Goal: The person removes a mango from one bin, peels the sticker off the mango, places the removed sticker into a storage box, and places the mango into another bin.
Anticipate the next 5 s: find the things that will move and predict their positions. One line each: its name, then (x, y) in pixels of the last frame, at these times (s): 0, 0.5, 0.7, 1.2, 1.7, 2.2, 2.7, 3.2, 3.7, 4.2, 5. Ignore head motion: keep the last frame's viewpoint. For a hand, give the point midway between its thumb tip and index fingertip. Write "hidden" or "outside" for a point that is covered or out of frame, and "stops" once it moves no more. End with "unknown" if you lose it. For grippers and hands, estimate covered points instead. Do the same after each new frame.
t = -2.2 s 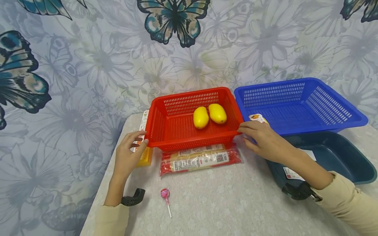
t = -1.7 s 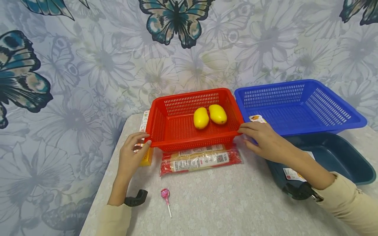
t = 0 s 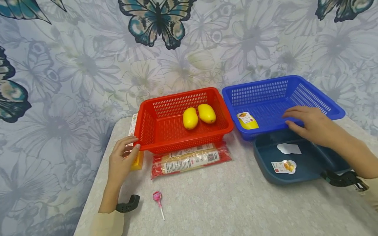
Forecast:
left hand: (134, 142) (134, 141) (134, 141) (134, 141) (134, 141) (134, 141) (133, 139) (163, 128) (196, 114) (223, 102) (250, 103)
right hand: (280, 122) (295, 119) (299, 117) (314, 114) (325, 113) (332, 114) (332, 115) stops

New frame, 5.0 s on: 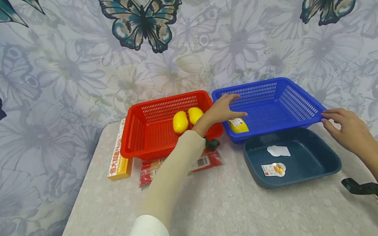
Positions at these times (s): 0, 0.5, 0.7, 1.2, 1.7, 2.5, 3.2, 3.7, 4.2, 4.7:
yellow mango: (238, 126) (238, 126) (239, 124) (244, 117) (243, 112) (232, 121) (216, 145) (208, 162) (205, 177) (201, 184)
white fruit sticker with orange picture: (236, 121) (236, 121) (239, 119) (241, 111) (238, 106) (225, 114) (208, 139) (198, 156) (196, 171) (192, 178)
left hand: (238, 105) (238, 117) (235, 121) (238, 115) (238, 110) (227, 119) (212, 144) (204, 161) (201, 175) (197, 182)

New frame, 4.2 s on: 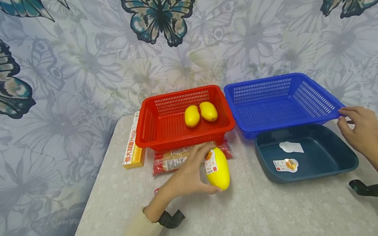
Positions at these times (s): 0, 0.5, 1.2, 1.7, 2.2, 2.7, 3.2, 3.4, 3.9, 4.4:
yellow mango: (217, 169) (213, 176) (214, 186) stops
white fruit sticker with orange picture: (210, 162) (207, 168) (209, 178) stops
left hand: (213, 167) (210, 173) (210, 183) stops
right hand: (336, 114) (336, 113) (335, 115) (325, 115) (267, 136) (234, 153) (225, 157) (222, 160) (215, 167) (209, 169)

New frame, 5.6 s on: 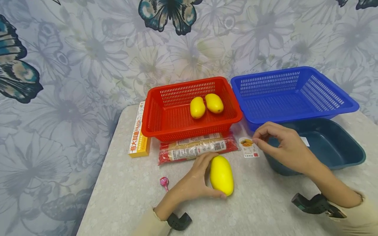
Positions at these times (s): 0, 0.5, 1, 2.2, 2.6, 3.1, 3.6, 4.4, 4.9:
white fruit sticker with orange picture: (249, 147) (289, 135) (318, 138) (306, 158) (306, 158) (306, 158) (306, 158) (306, 158) hidden
right hand: (250, 142) (290, 130) (313, 132) (304, 136) (282, 132) (263, 127) (249, 126) (236, 124) (233, 125)

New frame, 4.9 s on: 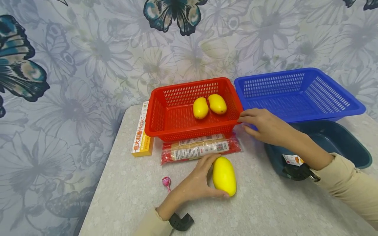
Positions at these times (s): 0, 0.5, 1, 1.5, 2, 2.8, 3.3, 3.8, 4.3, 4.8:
yellow mango: (224, 176) (218, 165) (198, 137) (189, 120) (183, 104) (185, 95) (185, 101) (187, 109) stops
left hand: (220, 173) (213, 163) (193, 137) (184, 118) (178, 102) (182, 92) (182, 99) (185, 108) (186, 105) (182, 100)

